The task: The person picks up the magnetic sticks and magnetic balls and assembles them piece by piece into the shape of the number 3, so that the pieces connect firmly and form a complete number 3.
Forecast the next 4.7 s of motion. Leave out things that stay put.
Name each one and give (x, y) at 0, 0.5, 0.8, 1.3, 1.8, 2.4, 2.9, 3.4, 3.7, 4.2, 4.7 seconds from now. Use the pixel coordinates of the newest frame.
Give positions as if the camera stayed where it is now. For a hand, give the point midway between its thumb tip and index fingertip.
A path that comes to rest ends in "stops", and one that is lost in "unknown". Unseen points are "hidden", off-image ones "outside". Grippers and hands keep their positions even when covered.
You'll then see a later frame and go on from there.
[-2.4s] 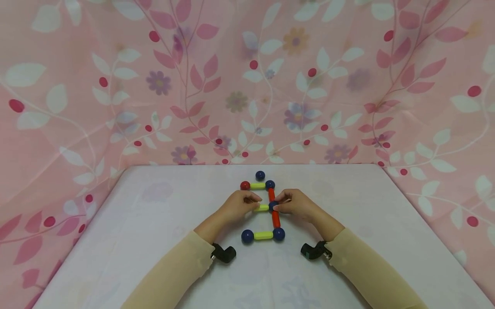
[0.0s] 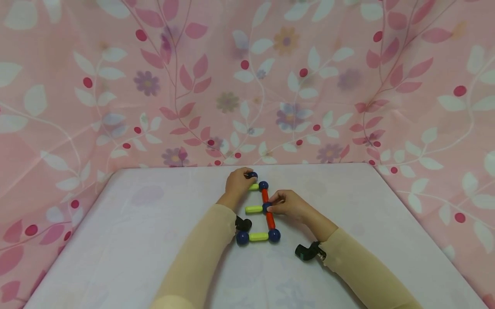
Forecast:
blue magnetic ball: (253, 177) (251, 173) (247, 172) (239, 181) (237, 190) (237, 206) (238, 210) (239, 211) (239, 210) (238, 206) (238, 204)
left hand: (253, 174) (250, 171) (247, 171) (239, 180) (237, 188) (236, 206) (237, 210) (239, 211) (239, 210) (238, 206) (237, 204)

